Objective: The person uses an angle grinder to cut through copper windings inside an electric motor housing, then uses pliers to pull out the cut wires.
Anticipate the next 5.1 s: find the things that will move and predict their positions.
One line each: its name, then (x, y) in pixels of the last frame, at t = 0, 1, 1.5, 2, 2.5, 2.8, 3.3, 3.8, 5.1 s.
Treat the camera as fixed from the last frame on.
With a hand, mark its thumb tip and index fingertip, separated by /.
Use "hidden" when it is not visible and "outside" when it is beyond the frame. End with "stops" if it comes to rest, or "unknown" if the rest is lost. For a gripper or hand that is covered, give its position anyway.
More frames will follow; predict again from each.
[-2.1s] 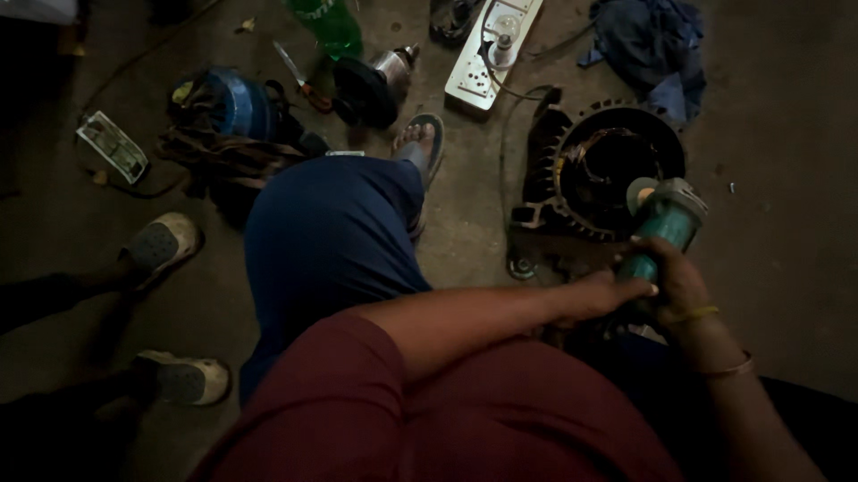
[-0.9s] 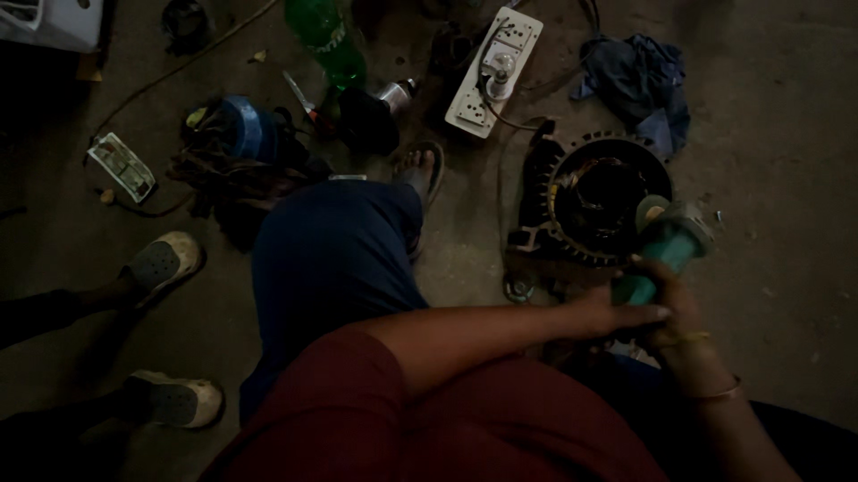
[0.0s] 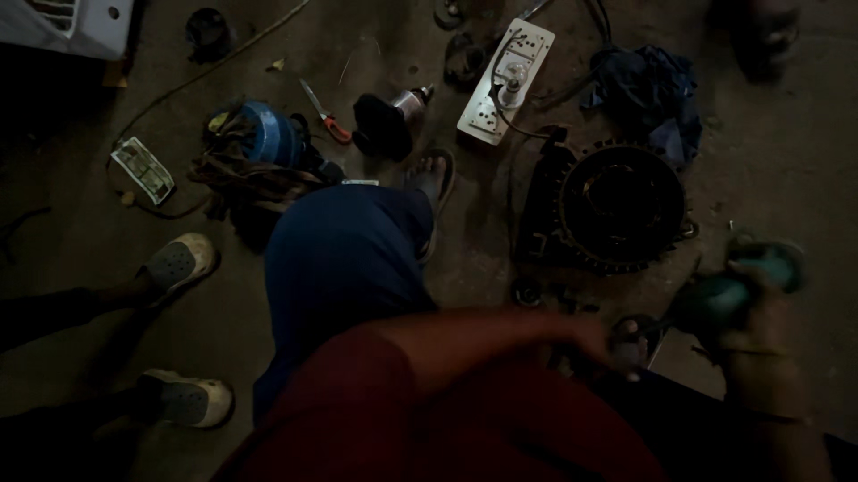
green angle grinder: (737, 285) (704, 261) (703, 259) (699, 260) (706, 258) (707, 258) (697, 255) (688, 257) (673, 249)
left hand: (627, 377)/(602, 367) (472, 331)/(455, 311) (471, 324)/(458, 307) (469, 323)/(457, 303) (472, 322)/(459, 301) (471, 318)/(457, 300) (472, 322)/(456, 301) (500, 330)/(492, 298) (603, 261)/(605, 278)
right hand: (738, 265)/(728, 263) (709, 238)/(695, 235) (707, 234)/(688, 237) (701, 234)/(694, 238) (703, 235)/(695, 239) (704, 235)/(697, 238) (700, 232)/(686, 236) (688, 230)/(676, 236) (648, 227)/(639, 234)

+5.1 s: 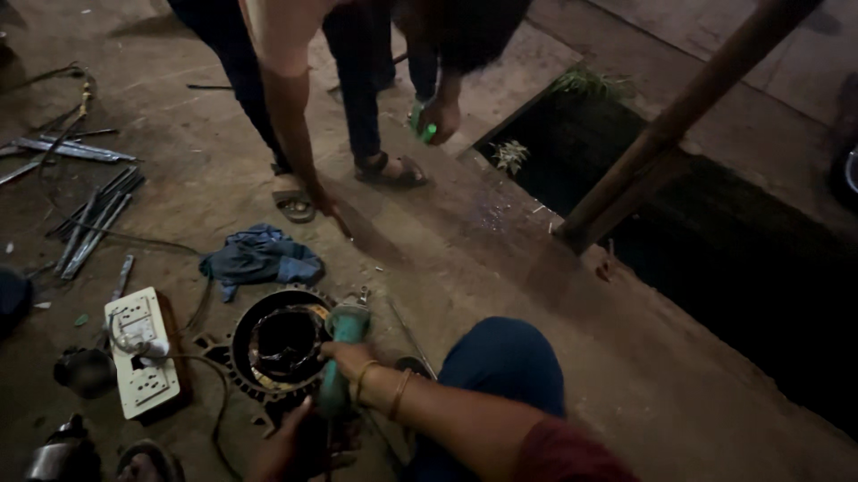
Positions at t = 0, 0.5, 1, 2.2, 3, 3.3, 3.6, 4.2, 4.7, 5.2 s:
green angle grinder: (346, 345) (332, 373) (333, 371) (245, 455) (269, 441) (275, 438) (284, 442) (278, 445) (275, 443) (265, 444)
left hand: (312, 401)/(335, 404) (327, 418)/(342, 425) (361, 415)/(347, 410) (279, 459)/(271, 478) (291, 468)/(256, 469) (292, 475)/(261, 470) (300, 477)/(273, 477) (304, 472)/(267, 481) (297, 471)/(278, 476) (296, 458)/(273, 474)
right hand: (321, 350)/(325, 358) (324, 384)/(322, 395) (348, 394)/(339, 386) (341, 457)/(316, 436) (362, 440)/(341, 422) (360, 439)/(346, 421) (360, 440)/(346, 424) (357, 446)/(343, 428) (368, 448)/(351, 431) (359, 443)/(340, 428)

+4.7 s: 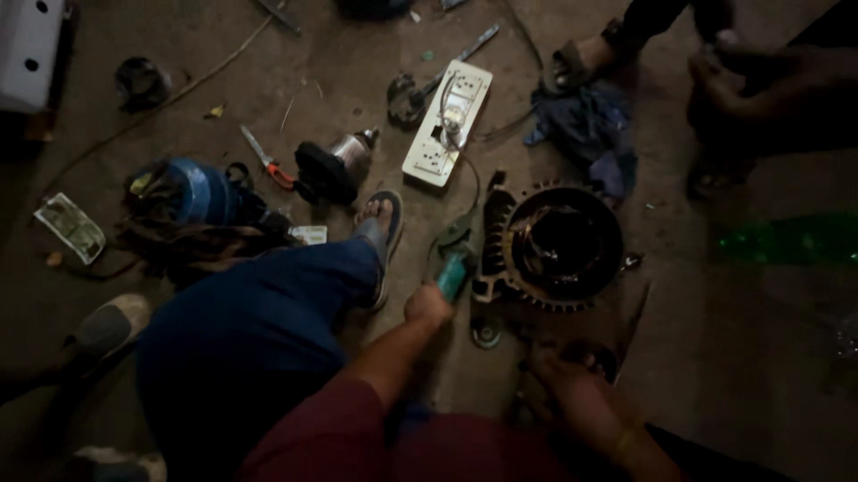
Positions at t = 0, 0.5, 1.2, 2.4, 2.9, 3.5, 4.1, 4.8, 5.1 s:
green angle grinder: (453, 273) (451, 273) (539, 277) (621, 293) (628, 301) (624, 305) (617, 311) (632, 287) (632, 282)
orange-handled pliers: hidden hidden outside outside outside (587, 119) (572, 152) (429, 222) (386, 241)
left hand: (450, 308)/(436, 295) (461, 307)/(438, 297) (543, 345)/(524, 319) (578, 364)/(552, 318) (531, 234)/(482, 170) (560, 222)/(585, 103) (558, 254)/(577, 167) (382, 337)/(376, 276) (333, 339)/(303, 276)
right hand: (534, 399)/(530, 365) (530, 386)/(523, 350) (554, 279)/(524, 280) (588, 304)/(568, 292) (620, 287)/(608, 283) (614, 283)/(595, 283) (611, 287)/(597, 286) (617, 273)/(606, 271) (617, 275)/(605, 274)

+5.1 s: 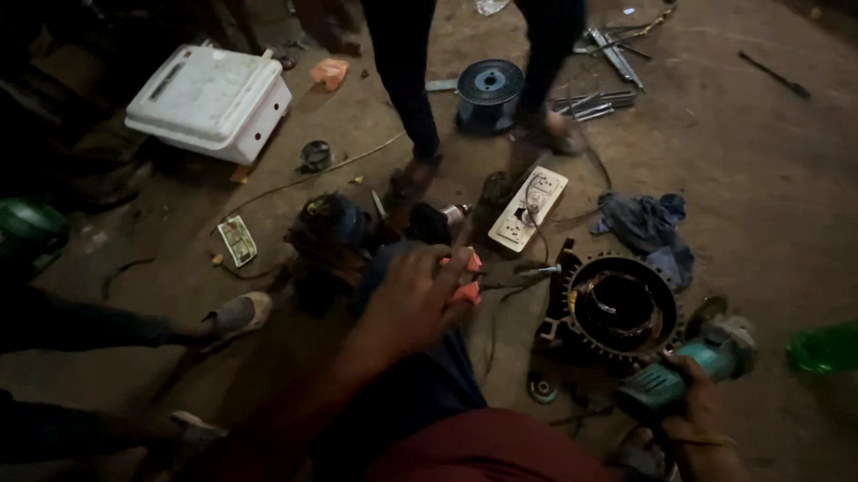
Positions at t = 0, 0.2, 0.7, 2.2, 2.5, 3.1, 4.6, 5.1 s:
green angle grinder: (689, 366) (685, 359) (698, 358) (706, 358) (716, 348) (717, 353) (706, 350) (695, 362)
orange-handled pliers: (488, 278) (494, 284) (615, 298) (676, 351) (720, 376) (724, 382) (719, 378) (713, 350)
left hand: (469, 304)/(468, 252) (485, 311)/(479, 267) (604, 308)/(601, 289) (666, 347)/(666, 333) (686, 359)/(694, 340) (680, 374)/(694, 331) (676, 375)/(677, 356) (675, 348)/(674, 331)
right hand: (674, 356)/(663, 357) (665, 354)/(653, 353) (668, 363)/(662, 359) (671, 376)/(672, 358) (693, 369)/(680, 355) (694, 378)/(677, 366) (695, 374)/(673, 364) (660, 375)/(655, 363)

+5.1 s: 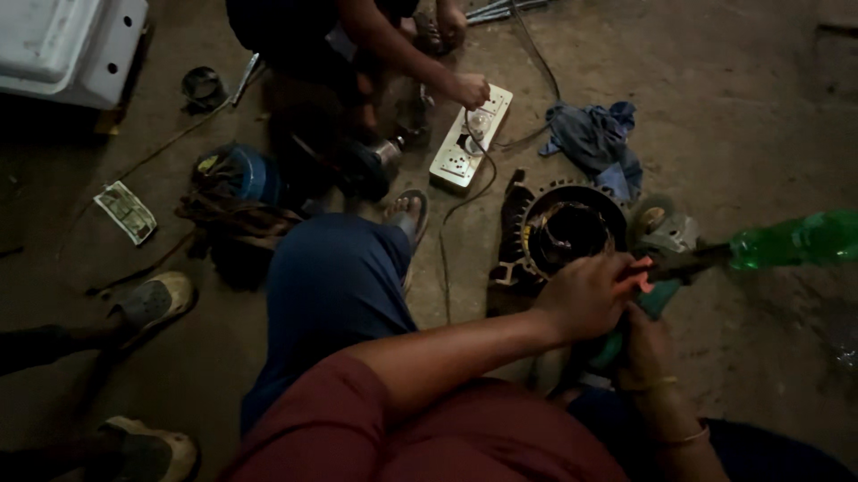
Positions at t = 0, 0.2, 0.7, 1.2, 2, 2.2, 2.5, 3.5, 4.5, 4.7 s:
green angle grinder: (650, 288) (653, 291) (654, 297) (657, 298) (654, 296) (650, 297) (651, 287) (701, 268) (668, 277) (660, 276)
orange-handled pliers: (665, 269) (659, 258) (659, 253) (657, 253) (643, 248) (638, 244) (637, 240) (553, 185) (542, 201) (546, 202)
left hand: (636, 288)/(634, 268) (639, 277)/(631, 263) (641, 273)/(631, 260) (639, 273)/(630, 256) (628, 268)/(619, 250) (624, 267)/(613, 249) (624, 263)/(613, 250) (556, 209)/(552, 182) (532, 206)/(521, 196) (530, 208)/(515, 201)
right hand: (616, 305)/(611, 291) (604, 324)/(608, 303) (612, 314)/(619, 294) (618, 307)/(623, 292) (612, 308)/(618, 302) (609, 307)/(617, 298) (610, 301)/(618, 294) (640, 287)/(670, 278) (612, 304)/(652, 288) (607, 306)/(646, 287)

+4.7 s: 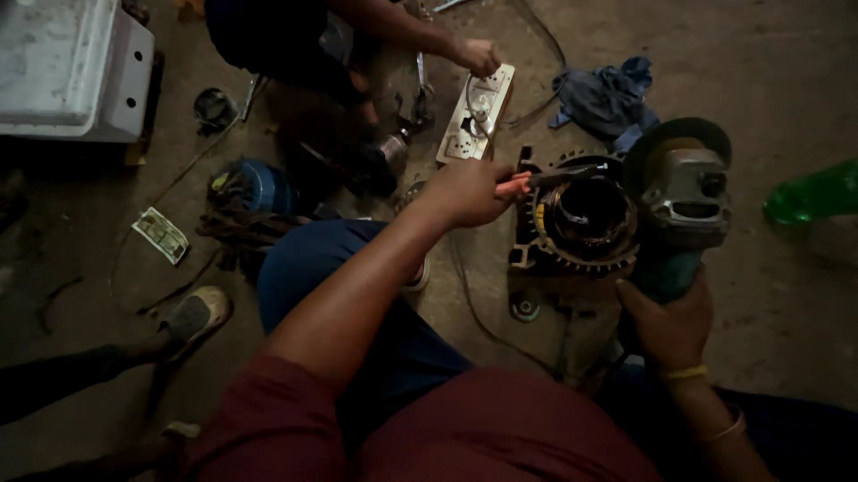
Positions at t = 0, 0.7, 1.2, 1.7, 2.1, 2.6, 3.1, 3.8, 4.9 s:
green angle grinder: (674, 244) (661, 244) (659, 244) stops
left hand: (523, 190)/(510, 183) (524, 198)/(512, 185) (519, 200)/(510, 188) (516, 201)/(508, 190) (517, 201)/(510, 188) (515, 202)/(505, 192) (514, 198)/(506, 189) stops
right hand: (618, 282)/(660, 257) (610, 287)/(645, 272) (609, 288)/(644, 272) (608, 287)/(638, 276) (608, 287)/(634, 279) (608, 287)/(634, 275) (608, 288)/(633, 280) stops

